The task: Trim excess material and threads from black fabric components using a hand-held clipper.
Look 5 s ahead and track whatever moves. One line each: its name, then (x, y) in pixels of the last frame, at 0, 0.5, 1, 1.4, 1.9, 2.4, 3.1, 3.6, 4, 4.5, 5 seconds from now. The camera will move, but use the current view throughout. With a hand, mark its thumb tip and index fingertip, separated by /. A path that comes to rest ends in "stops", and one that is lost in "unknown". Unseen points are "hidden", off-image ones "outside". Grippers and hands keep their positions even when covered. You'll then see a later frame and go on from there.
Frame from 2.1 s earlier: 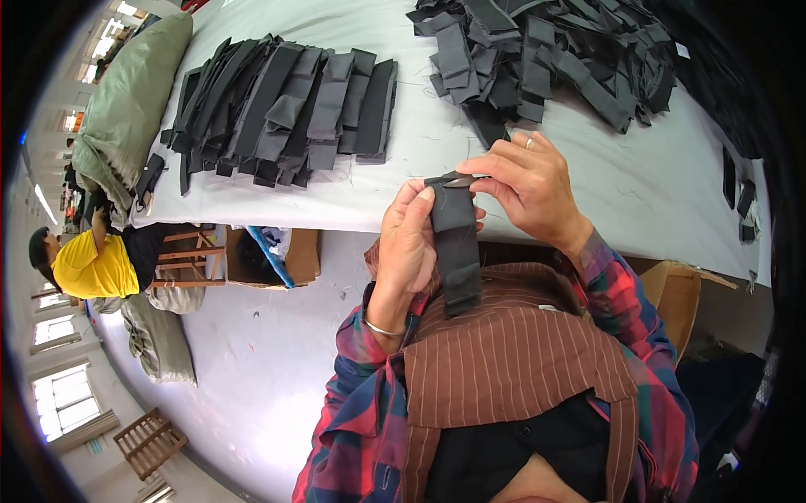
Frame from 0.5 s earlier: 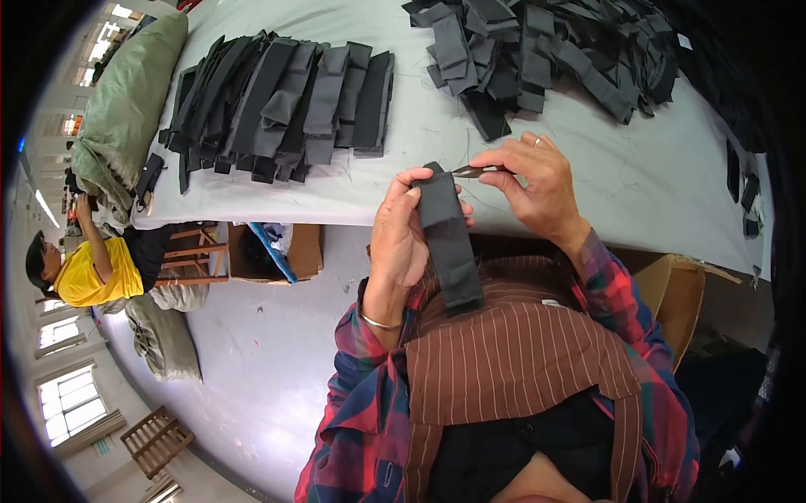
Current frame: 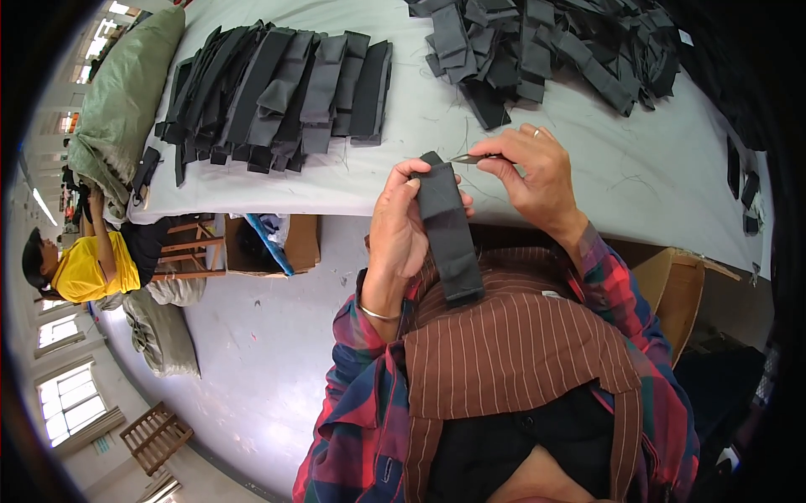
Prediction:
black layered fabric strip: (450, 231) (455, 230) (446, 231) (450, 235) (454, 233) (463, 229) (460, 212) (448, 182) (450, 167) (426, 192) (413, 151)
thread clipper with yellow-green ribbon: (486, 158) (466, 150) (481, 207) (472, 209) (473, 200) (502, 158) (514, 182) (499, 196) (505, 204) (499, 196) (529, 177)
left hand: (415, 180)/(427, 166) (422, 182)/(444, 163) (417, 174)/(426, 169) (426, 173)/(418, 181) (432, 173)/(426, 175) (437, 200)/(467, 191) (457, 236)/(479, 182) (449, 191)/(405, 146) (411, 173)/(433, 149) (426, 189)/(402, 138) (438, 165)/(371, 111)
right hand: (480, 165)/(478, 153) (449, 161)/(451, 150) (479, 213)/(475, 196) (465, 216)/(469, 205) (465, 206)/(468, 190) (477, 172)/(475, 159) (492, 214)/(478, 173) (485, 212)/(471, 178) (508, 216)/(492, 184) (496, 206)/(484, 181) (521, 188)/(518, 163)

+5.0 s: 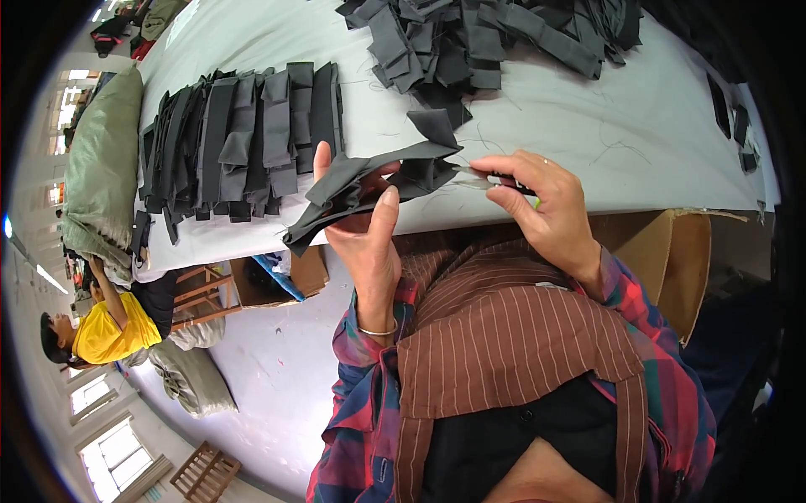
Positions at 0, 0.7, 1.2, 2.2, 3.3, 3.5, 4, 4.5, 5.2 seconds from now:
thread clipper with yellow-green ribbon: (496, 180) (475, 178) (474, 179) (475, 183) (476, 185) (475, 186) (470, 189) (446, 184) (434, 188)
left hand: (398, 190)/(323, 147) (419, 186)/(345, 139) (421, 189)/(349, 140) (424, 191)/(358, 138) (422, 193)/(362, 142) (421, 194)/(363, 142) (419, 198)/(357, 147) (421, 200)/(359, 153) (421, 203)/(365, 156)
right hand: (490, 193)/(481, 167) (478, 190)/(474, 174) (476, 188)/(477, 174) (476, 190)/(477, 178) (479, 191)/(479, 180) (478, 191)/(478, 180) (475, 194)/(471, 188) (453, 190)/(448, 177) (449, 187)/(447, 180)

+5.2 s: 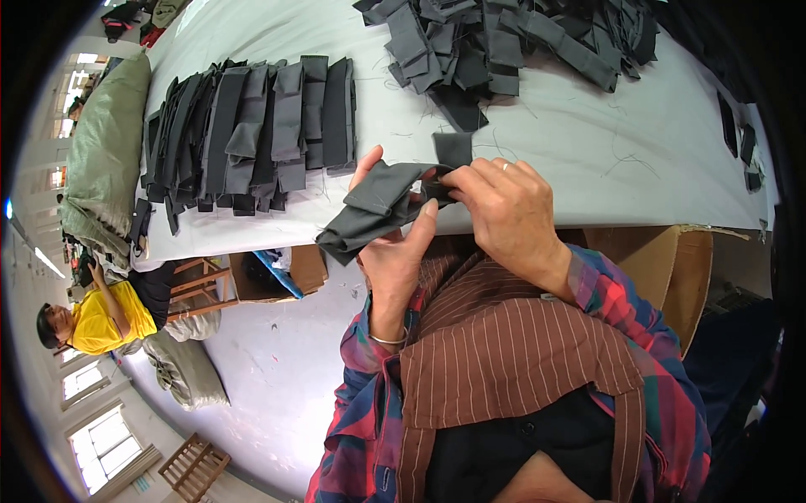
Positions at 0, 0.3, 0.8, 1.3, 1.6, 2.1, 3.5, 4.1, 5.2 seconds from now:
black layered fabric strip: (390, 195) (391, 211) (430, 231) (442, 243) (445, 251) (442, 228) (424, 221) (428, 220) (452, 202)
thread clipper with yellow-green ribbon: (447, 192) (485, 188) (457, 179) (450, 159) (466, 189) (469, 253) (479, 190) (468, 193) (480, 137)
left hand: (433, 207)/(378, 156) (391, 185)/(357, 153) (422, 208)/(386, 160) (443, 221)/(430, 173) (446, 215)/(428, 175) (422, 209)/(405, 183) (414, 215)/(401, 180) (422, 216)/(411, 177) (450, 222)/(442, 181)
right hand: (462, 192)/(462, 186) (488, 193)/(475, 179) (454, 189)/(447, 171) (451, 165)/(449, 153) (458, 199)/(453, 182) (475, 232)/(457, 229) (471, 194)/(467, 184) (468, 197)/(464, 185) (453, 150)/(455, 147)

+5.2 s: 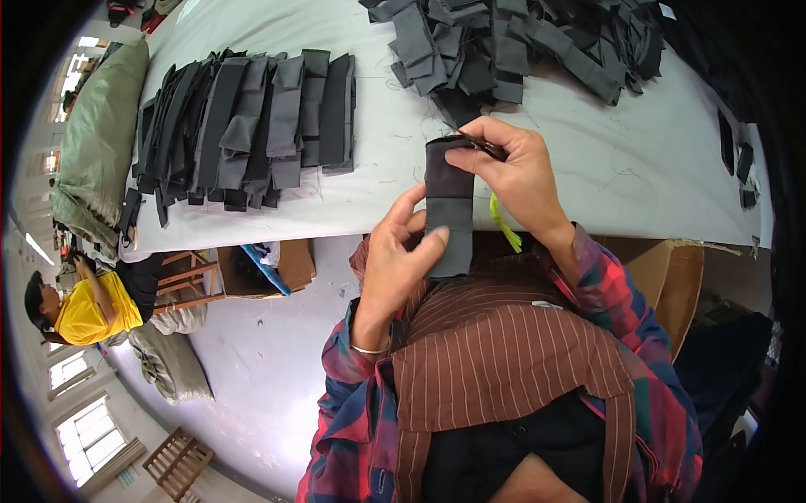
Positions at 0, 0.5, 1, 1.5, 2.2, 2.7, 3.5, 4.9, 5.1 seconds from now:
black layered fabric strip: (448, 209) (433, 213) (429, 213) (432, 217) (436, 213) (435, 213) (426, 180) (435, 194) (434, 193)
thread clipper with yellow-green ribbon: (481, 145) (467, 209) (484, 170) (474, 173) (460, 181) (456, 175) (530, 147) (462, 227) (461, 229)
left hand: (446, 228)/(439, 186) (404, 190)/(422, 199) (406, 189)/(417, 204) (411, 194)/(421, 204) (412, 193)/(423, 207) (415, 194)/(423, 210) (426, 231)/(417, 216) (432, 225)/(413, 220) (431, 228)/(414, 221)
right hand: (453, 156)/(455, 153) (460, 207)/(444, 196) (479, 185)/(474, 158) (473, 181)/(471, 165) (463, 187)/(460, 172) (461, 182)/(458, 169) (517, 156)/(517, 134) (468, 236)/(463, 221) (467, 232)/(462, 219)

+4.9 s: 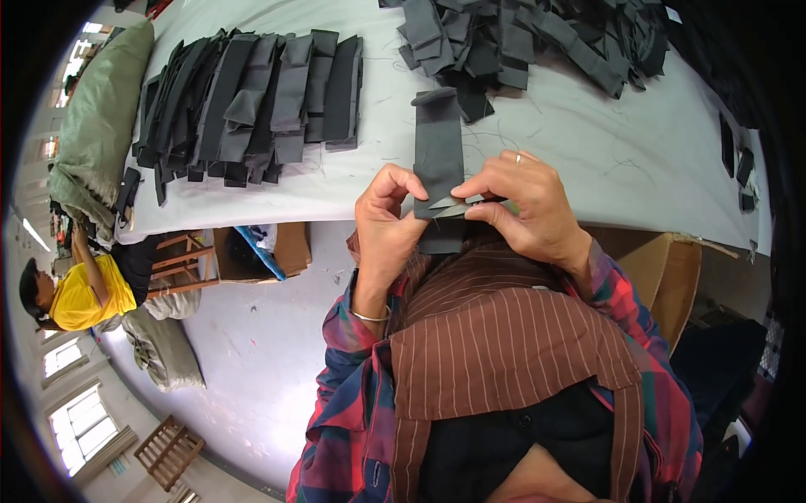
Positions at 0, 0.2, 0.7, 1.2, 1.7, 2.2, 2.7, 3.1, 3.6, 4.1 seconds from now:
black layered fabric strip: (440, 170) (438, 169) (436, 162) (442, 162) (428, 160) (429, 160) (434, 166) (441, 170) (475, 175) (458, 217)
thread clipper with yellow-green ribbon: (466, 202) (465, 204) (480, 175) (469, 214) (485, 177) (485, 170) (468, 178) (455, 187) (507, 108) (468, 155)
left hand: (435, 200)/(416, 194) (434, 204)/(418, 195) (437, 203)/(423, 196) (394, 169)/(409, 168) (430, 187)/(407, 150) (433, 189)/(406, 146) (440, 198)/(413, 151) (446, 205)/(418, 155) (467, 235)/(458, 185) (429, 175)/(435, 184)
right hand: (471, 212)/(467, 195) (471, 208)/(466, 194) (463, 188)/(461, 166) (465, 216)/(454, 205) (475, 193)/(474, 173) (477, 180)/(480, 166) (462, 187)/(469, 175) (456, 193)/(461, 178) (485, 113)/(489, 83) (447, 159)/(449, 160)

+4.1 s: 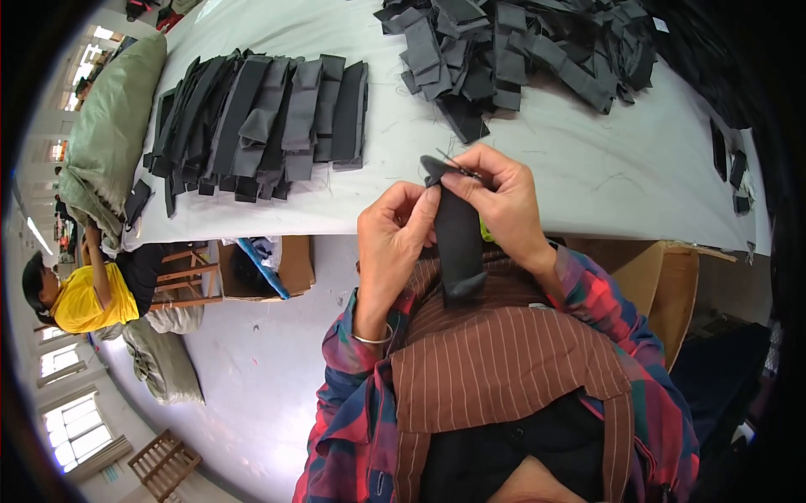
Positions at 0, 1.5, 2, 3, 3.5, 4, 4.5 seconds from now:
black layered fabric strip: (457, 230) (445, 234) (443, 235) (427, 202) (421, 212) (419, 197) (415, 197)
thread clipper with yellow-green ribbon: (466, 171) (519, 182) (461, 214) (487, 132) (461, 170) (494, 172) (456, 216)
left hand: (430, 191)/(435, 200) (425, 213)/(419, 206) (421, 216)/(415, 211) (441, 201)/(426, 180) (437, 200)/(411, 173) (426, 180)/(415, 162) (415, 182)/(413, 167)
right hand: (446, 176)/(449, 177) (510, 183)/(498, 159) (449, 227)/(443, 199) (470, 142)/(463, 150) (451, 177)/(448, 161) (474, 188)/(473, 167) (457, 219)/(452, 207)

